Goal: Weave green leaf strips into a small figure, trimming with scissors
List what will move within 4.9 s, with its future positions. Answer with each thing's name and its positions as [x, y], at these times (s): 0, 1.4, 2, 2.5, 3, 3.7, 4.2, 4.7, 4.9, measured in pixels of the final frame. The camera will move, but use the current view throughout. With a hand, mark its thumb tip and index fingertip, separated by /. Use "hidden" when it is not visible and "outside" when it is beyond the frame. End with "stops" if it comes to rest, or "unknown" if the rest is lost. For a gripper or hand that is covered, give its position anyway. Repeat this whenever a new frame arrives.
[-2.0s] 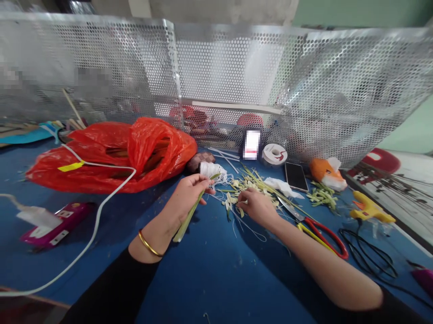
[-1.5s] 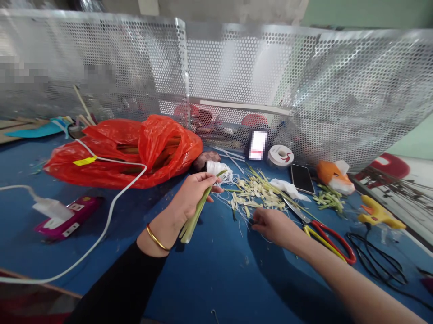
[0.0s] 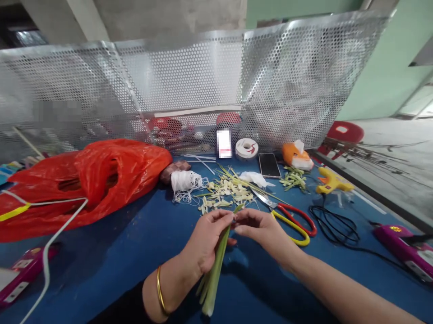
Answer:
short piece of white string: [234, 222] [236, 222] [238, 225] [236, 224] [237, 225] [236, 225] [235, 225] [233, 233] [234, 230]
left hand: [237, 214]/[234, 217] [234, 223]/[234, 226] [237, 222]/[235, 230] [235, 221]/[233, 228] [234, 222]/[232, 229] [237, 219]/[233, 228] [235, 219]/[234, 230] [236, 223]/[232, 231] [236, 223]/[233, 231]
right hand: [233, 229]/[234, 222] [242, 220]/[243, 226] [243, 221]/[243, 226] [243, 222]/[242, 227] [242, 222]/[242, 228] [242, 224]/[243, 231] [242, 227]/[239, 228] [237, 230]/[238, 233] [236, 229]/[238, 237]

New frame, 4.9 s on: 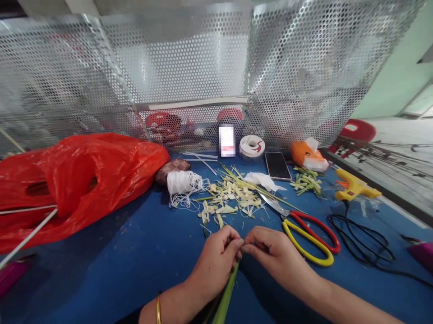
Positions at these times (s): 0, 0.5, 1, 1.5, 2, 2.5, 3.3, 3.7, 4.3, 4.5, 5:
bundle of long green leaf strips: [229, 286] [235, 293] [236, 292] [240, 293] [240, 297] [240, 302] [237, 300] [238, 300] [214, 300] [215, 299] [216, 296]
short piece of white string: [242, 247] [249, 248] [248, 248] [247, 253] [248, 248] [248, 249] [245, 248] [245, 247] [242, 240] stops
left hand: [244, 239]/[240, 248] [251, 253]/[251, 253] [245, 250]/[248, 249] [249, 260]/[250, 262] [250, 253]/[247, 253] [253, 253]/[246, 251] [247, 247]/[240, 244] [242, 247]/[242, 246] [238, 242]/[243, 237] stops
right hand: [244, 245]/[247, 255] [250, 234]/[255, 247] [259, 240]/[263, 247] [245, 246]/[248, 260] [259, 230]/[252, 222] [251, 243]/[251, 252] [253, 246]/[248, 244] [253, 244]/[243, 241] [246, 245]/[241, 235] [249, 240]/[245, 229] [250, 242]/[249, 250]

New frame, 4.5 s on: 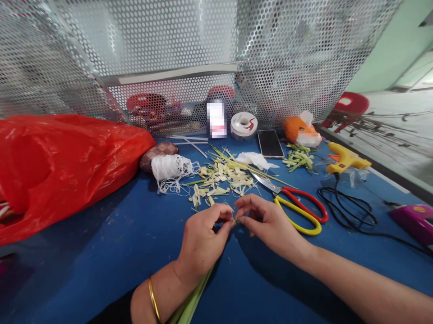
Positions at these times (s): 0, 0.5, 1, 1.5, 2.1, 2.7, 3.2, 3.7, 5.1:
bundle of long green leaf strips: [206, 277] [207, 274] [205, 273] [203, 274] [202, 276] [202, 283] [205, 276] [207, 278] [209, 285]
short piece of white string: [234, 218] [234, 221] [233, 220] [231, 221] [227, 223] [227, 220] [229, 223] [229, 229] [235, 225]
left hand: [228, 222]/[233, 216] [228, 221]/[233, 216] [230, 214]/[231, 219] [225, 212]/[227, 219] [224, 210]/[223, 218] [225, 212]/[226, 220] [228, 207]/[226, 214] [230, 210]/[227, 217] [236, 234]/[235, 237]
right hand: [240, 219]/[235, 209] [241, 221]/[239, 228] [245, 222]/[240, 232] [249, 228]/[242, 241] [241, 229]/[238, 243] [238, 232]/[236, 245] [241, 230]/[240, 243] [251, 232]/[246, 248] [242, 221]/[235, 224]

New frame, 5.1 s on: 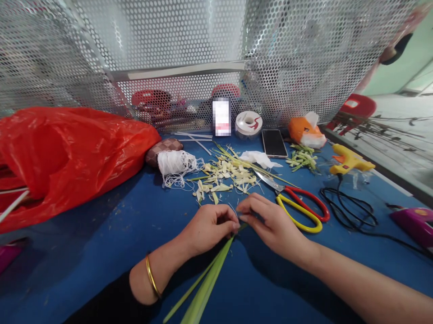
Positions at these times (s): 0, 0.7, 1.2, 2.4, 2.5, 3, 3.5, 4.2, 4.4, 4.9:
short piece of white string: [237, 220] [237, 225] [235, 227] [235, 230] [235, 230] [235, 229] [236, 226] [239, 217] stops
left hand: [238, 228]/[238, 231] [237, 217]/[231, 216] [238, 217]/[231, 218] [231, 218]/[236, 222] [230, 217]/[235, 222] [235, 219]/[234, 222] [234, 216]/[234, 220] stops
right hand: [245, 216]/[237, 218] [241, 220]/[244, 227] [239, 233]/[241, 237] [241, 221]/[234, 211] [240, 220]/[234, 211] [240, 218]/[234, 212] [239, 219]/[232, 220] [244, 210]/[245, 215] [245, 209]/[243, 209] [246, 217]/[244, 218]

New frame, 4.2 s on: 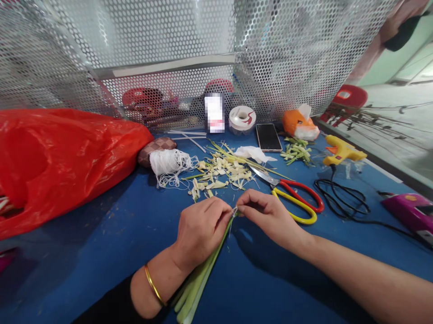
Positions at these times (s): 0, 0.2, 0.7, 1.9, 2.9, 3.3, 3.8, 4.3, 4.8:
left hand: [229, 213]/[229, 216] [229, 213]/[229, 216] [229, 212]/[229, 215] [229, 212]/[231, 217] [228, 212]/[230, 217] [230, 213]/[231, 217] [228, 211]/[230, 215] [224, 206]/[226, 209] [218, 209]/[219, 213]
right hand: [239, 207]/[240, 212] [240, 206]/[238, 206] [241, 214]/[239, 214] [239, 207]/[244, 214] [241, 207]/[246, 213] [238, 207]/[238, 208] [244, 209]/[248, 216] [246, 214]/[249, 224] [241, 210]/[243, 223]

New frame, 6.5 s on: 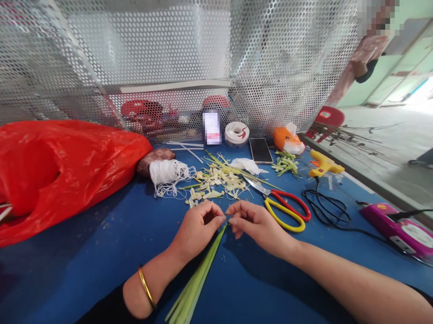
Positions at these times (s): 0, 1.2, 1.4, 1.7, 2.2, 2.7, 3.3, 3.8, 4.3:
bundle of long green leaf strips: [202, 269] [201, 257] [200, 255] [198, 255] [197, 258] [199, 251] stops
bunch of small folded green leaf pieces: [286, 164] [286, 164] [286, 164] [286, 164] [286, 164] [282, 163] [275, 164] [274, 164] [287, 160]
left hand: [224, 217]/[222, 222] [225, 213]/[224, 215] [223, 211]/[223, 215] stops
right hand: [228, 220]/[229, 219] [234, 215]/[234, 221] [234, 220]/[233, 227] [232, 226]/[232, 233] [275, 170]/[272, 166] [298, 161]/[295, 163] [282, 164]/[281, 163] [280, 168]/[278, 166] [296, 159]/[295, 159]

